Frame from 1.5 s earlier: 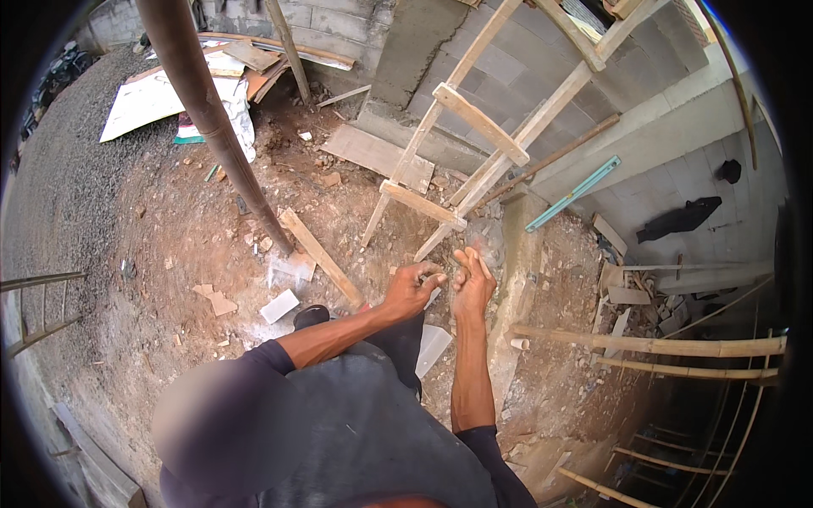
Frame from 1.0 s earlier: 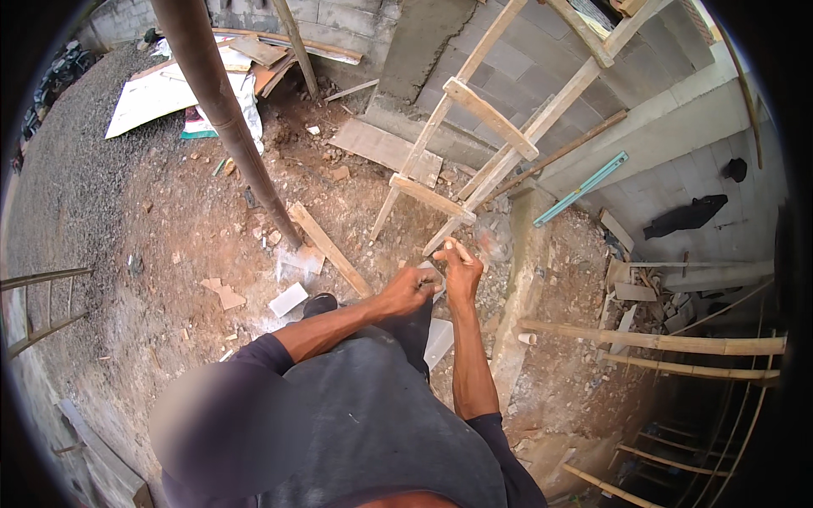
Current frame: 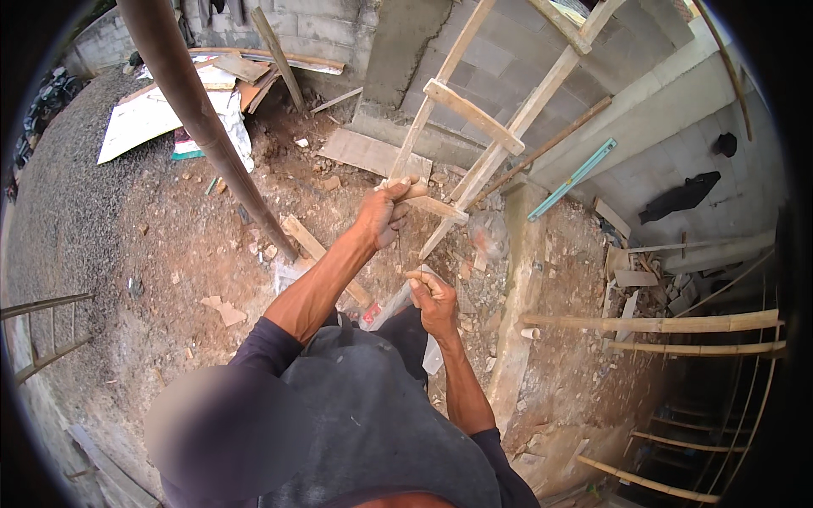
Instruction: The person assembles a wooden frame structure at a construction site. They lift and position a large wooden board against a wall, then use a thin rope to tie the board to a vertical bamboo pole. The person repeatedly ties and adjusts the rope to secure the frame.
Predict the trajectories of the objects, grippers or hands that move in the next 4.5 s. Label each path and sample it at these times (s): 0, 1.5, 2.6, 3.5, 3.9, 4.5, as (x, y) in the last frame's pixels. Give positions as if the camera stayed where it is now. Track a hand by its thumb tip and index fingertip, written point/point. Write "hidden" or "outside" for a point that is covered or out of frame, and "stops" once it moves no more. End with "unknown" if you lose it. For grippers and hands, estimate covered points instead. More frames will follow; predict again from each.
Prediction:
thin rope: (406, 241) (421, 266) (415, 259) (419, 266) (420, 260) (425, 268)
left hand: (406, 185)/(417, 182) (413, 267)/(411, 276) (411, 262)/(414, 264) (415, 265)/(411, 270) (417, 261)/(414, 264) (427, 270)/(421, 271)
right hand: (413, 281)/(408, 276) (440, 277)/(437, 266) (417, 261)/(418, 257) (423, 278)/(425, 271) (420, 275)/(424, 268) (429, 269)/(424, 270)

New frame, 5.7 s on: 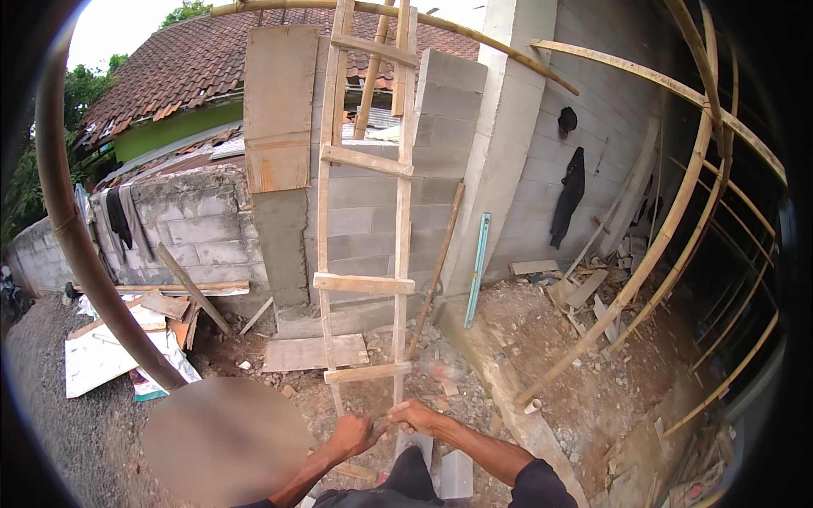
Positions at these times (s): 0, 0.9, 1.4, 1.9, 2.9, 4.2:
thin rope: (385, 420) (385, 419) (390, 427) (387, 398) (393, 402) (362, 385)
left hand: (386, 429)/(380, 416) (383, 416)/(384, 427) (390, 420)/(380, 432) (385, 396)/(374, 402) (332, 390)/(342, 391) (307, 340)/(318, 333)
right hand: (388, 417)/(387, 420) (389, 417)/(389, 422) (399, 433)/(405, 426) (405, 401)/(400, 397) (454, 408)/(459, 408) (407, 421)/(408, 423)

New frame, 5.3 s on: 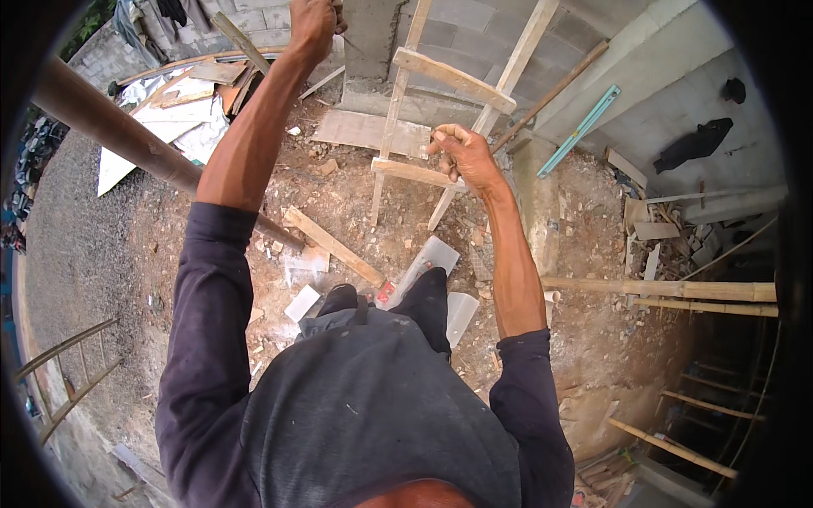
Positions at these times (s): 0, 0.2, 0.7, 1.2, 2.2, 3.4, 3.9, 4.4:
thin rope: (387, 83) (381, 83) (398, 174) (353, 205) (390, 143) (386, 139) (369, 143) (393, 145)
left hand: outside (317, 2)/(321, 5) (301, 127)/(320, 133) (315, 169)/(325, 173) (304, 116)/(319, 112) (280, 119)/(285, 117) (255, 93)/(263, 93) (278, 92)/(285, 91)
right hand: (438, 135)/(430, 141) (442, 137)/(431, 140) (433, 186)/(436, 186) (384, 238)/(391, 244) (455, 166)/(454, 173) (479, 170)/(471, 169) (466, 186)/(462, 184) (508, 205)/(496, 219)

